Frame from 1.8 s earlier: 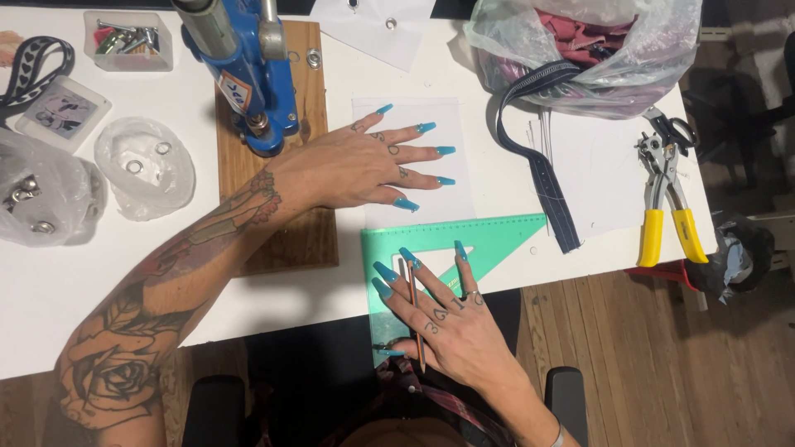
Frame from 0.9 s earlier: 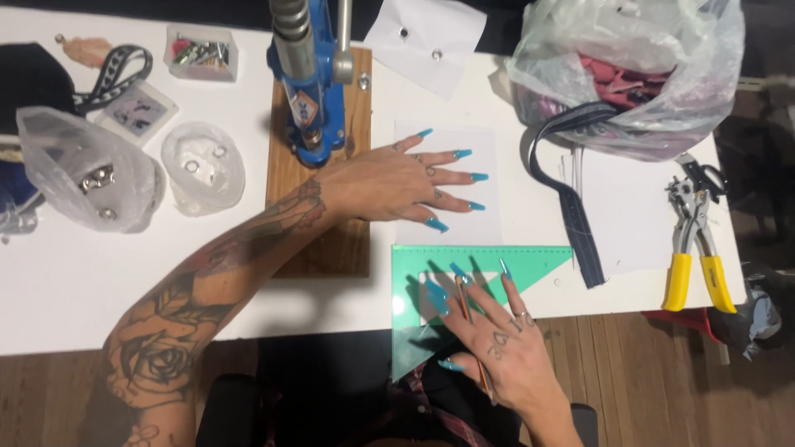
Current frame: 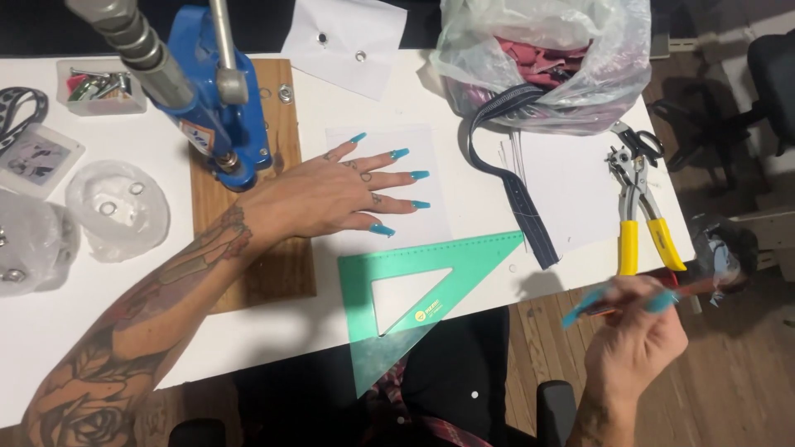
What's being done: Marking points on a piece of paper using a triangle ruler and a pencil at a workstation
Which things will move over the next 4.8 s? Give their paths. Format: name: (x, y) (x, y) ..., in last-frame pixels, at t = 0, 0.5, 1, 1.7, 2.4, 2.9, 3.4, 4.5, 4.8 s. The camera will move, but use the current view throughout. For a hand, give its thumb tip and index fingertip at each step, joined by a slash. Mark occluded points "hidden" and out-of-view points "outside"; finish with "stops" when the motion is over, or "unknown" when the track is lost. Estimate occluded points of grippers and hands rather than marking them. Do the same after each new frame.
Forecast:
brown pencil: (652, 298) (629, 238) (483, 215) (449, 233) (447, 231) (447, 231) (447, 231) (481, 222) (471, 223)
right hand: (655, 300)/(615, 291) (614, 252)/(648, 227) (470, 215)/(468, 209) (436, 226)/(433, 236) (431, 226)/(428, 237) (431, 227)/(428, 237) (432, 227)/(430, 238) (482, 212)/(473, 221) (463, 212)/(458, 225)

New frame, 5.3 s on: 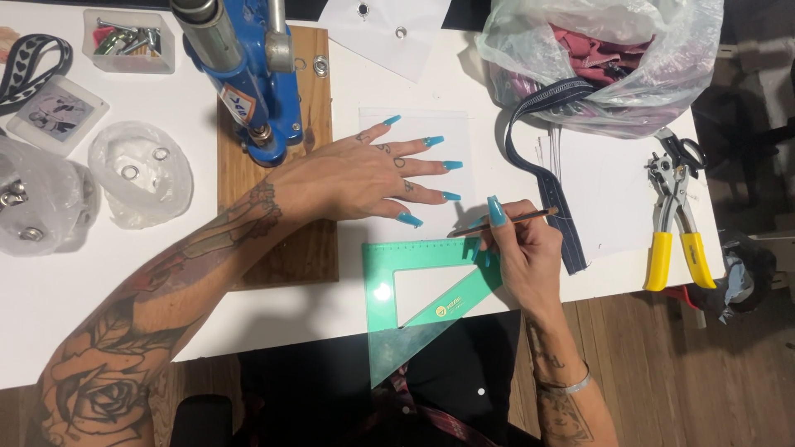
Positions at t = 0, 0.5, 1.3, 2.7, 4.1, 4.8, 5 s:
brown pencil: (503, 222) (506, 222) (504, 223) (521, 228) (461, 233) (578, 234) hidden
right hand: (496, 211)/(488, 224) (500, 211)/(490, 223) (498, 210)/(490, 224) (535, 222)/(516, 224) (463, 225)/(450, 237) (639, 266)/(588, 218) unknown

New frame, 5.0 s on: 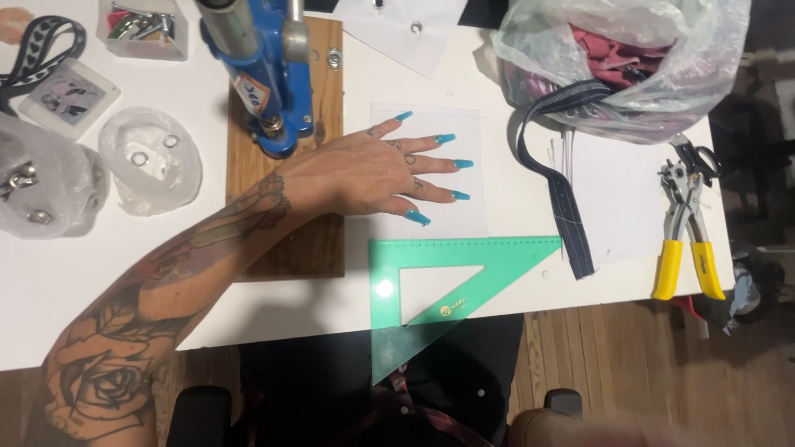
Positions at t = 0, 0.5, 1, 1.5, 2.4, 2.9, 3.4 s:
green triangle ruler: (445, 304) (445, 304) (445, 304) (442, 304) (447, 352) (481, 388) (416, 378)
brown pencil: hidden hidden hidden (547, 297) (518, 307) (596, 370) (569, 354)
left hand: (424, 219)/(455, 199) (420, 220)/(455, 198) (421, 220)/(455, 199) (414, 208)/(448, 202) (423, 217)/(456, 212) (364, 319)/(397, 241) (359, 317)/(383, 290)

